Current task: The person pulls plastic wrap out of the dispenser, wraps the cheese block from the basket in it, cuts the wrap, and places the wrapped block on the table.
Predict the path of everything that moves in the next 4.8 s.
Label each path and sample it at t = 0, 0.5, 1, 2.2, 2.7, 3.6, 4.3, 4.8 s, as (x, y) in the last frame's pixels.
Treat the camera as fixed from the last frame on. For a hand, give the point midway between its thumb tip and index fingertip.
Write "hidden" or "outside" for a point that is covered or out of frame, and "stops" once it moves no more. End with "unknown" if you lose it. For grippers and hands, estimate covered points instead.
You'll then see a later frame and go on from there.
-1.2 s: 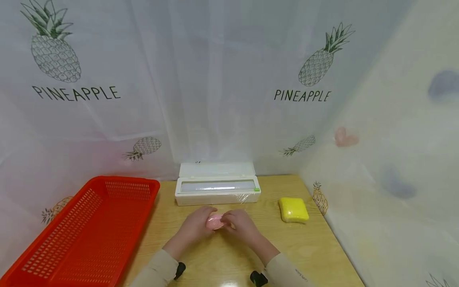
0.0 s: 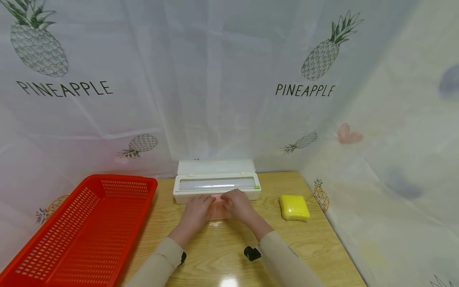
pink cheese block: (217, 209) (218, 207) (219, 229) stops
clear plastic wrap sheet: (217, 206) (231, 202) (226, 208) stops
green sliding cutter tab: (257, 187) (257, 187) (257, 187) (258, 186) (255, 185) (242, 186) (224, 187) (216, 187)
left hand: (213, 207) (222, 200) (245, 192) (259, 190) (255, 189) (242, 190) (223, 191) (214, 192)
right hand: (222, 203) (252, 188) (257, 192) stops

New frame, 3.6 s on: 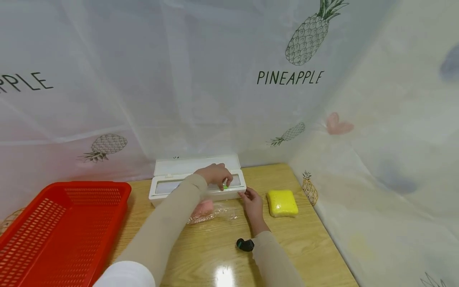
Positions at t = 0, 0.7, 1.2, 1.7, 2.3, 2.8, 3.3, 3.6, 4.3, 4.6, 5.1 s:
clear plastic wrap sheet: (212, 213) (212, 213) (212, 213) (212, 213) (212, 213) (212, 213) (212, 213) (212, 213) (183, 241) (179, 244) (178, 239)
green sliding cutter tab: (225, 187) (205, 188) (197, 189) (181, 190) (158, 194) (151, 193) stops
left hand: (225, 191) (205, 193) (195, 194) (179, 197) (154, 198) (151, 197) (176, 197) (187, 197) (184, 198) stops
right hand: (242, 191) (242, 192) (242, 192) (242, 192) (241, 192) (242, 193) (242, 192) (242, 193) (240, 180) (217, 187) (211, 195)

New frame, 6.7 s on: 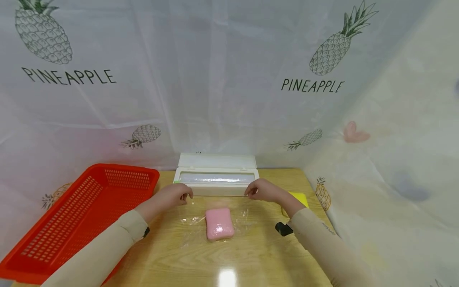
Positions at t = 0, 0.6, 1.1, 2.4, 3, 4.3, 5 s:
pink cheese block: (219, 223) (219, 223) (219, 223) (219, 223) (221, 225) (222, 208) (219, 214)
left hand: (188, 204) (179, 223) (183, 241) (196, 240) (212, 242) (216, 224) (214, 212)
right hand: (249, 199) (251, 215) (253, 231) (239, 231) (220, 222) (230, 209) (232, 218)

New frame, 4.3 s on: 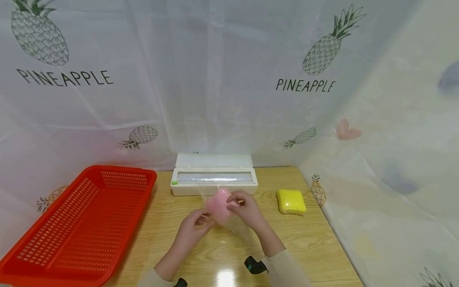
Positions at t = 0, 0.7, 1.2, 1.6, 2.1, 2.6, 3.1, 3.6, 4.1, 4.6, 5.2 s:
pink cheese block: (219, 206) (217, 213) (219, 217) (216, 221) stops
clear plastic wrap sheet: (221, 210) (217, 213) (219, 221) (217, 226) stops
left hand: (214, 222) (212, 210) (211, 217) (206, 228) (201, 238) (213, 265) (210, 265) (211, 263) (209, 266) (211, 258) (211, 259)
right hand: (228, 207) (230, 216) (233, 225) (230, 227) (233, 239) (231, 257) (230, 263) (222, 260) (221, 260) (221, 256) (224, 256)

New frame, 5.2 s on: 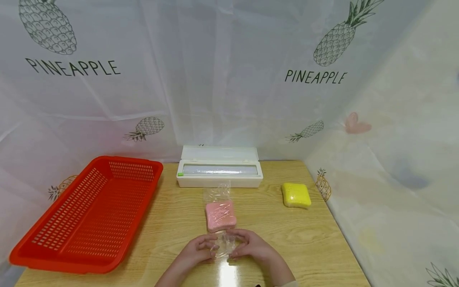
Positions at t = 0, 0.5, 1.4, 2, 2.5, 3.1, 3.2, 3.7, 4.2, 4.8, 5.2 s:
pink cheese block: (221, 215) (221, 215) (220, 216) (220, 215) (215, 212) (210, 222) (212, 224) (217, 225) (222, 214) stops
clear plastic wrap sheet: (221, 220) (220, 213) (220, 213) (220, 211) (217, 209) (214, 228) (216, 229) (219, 232) (222, 226) stops
left hand: (216, 250) (214, 231) (211, 218) (216, 217) (209, 213) (205, 210) (209, 213) (214, 209) (207, 225) (209, 236) (210, 249)
right hand: (230, 247) (230, 230) (231, 218) (226, 217) (227, 222) (233, 219) (230, 221) (226, 225) (231, 219) (232, 229) (228, 249)

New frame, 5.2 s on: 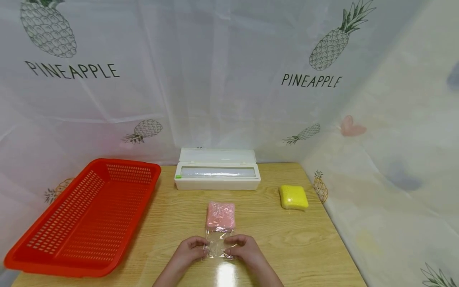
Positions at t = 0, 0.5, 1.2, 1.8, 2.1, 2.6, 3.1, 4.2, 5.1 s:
clear plastic wrap sheet: (220, 229) (220, 228) (220, 228) (222, 220) (221, 217) (221, 216) (221, 216) (223, 221) (225, 223)
left hand: (208, 252) (211, 247) (211, 248) (211, 235) (212, 219) (210, 212) (209, 215) (211, 218) (215, 216)
right hand: (226, 251) (225, 250) (227, 248) (234, 238) (235, 225) (234, 216) (235, 218) (228, 229) (239, 213)

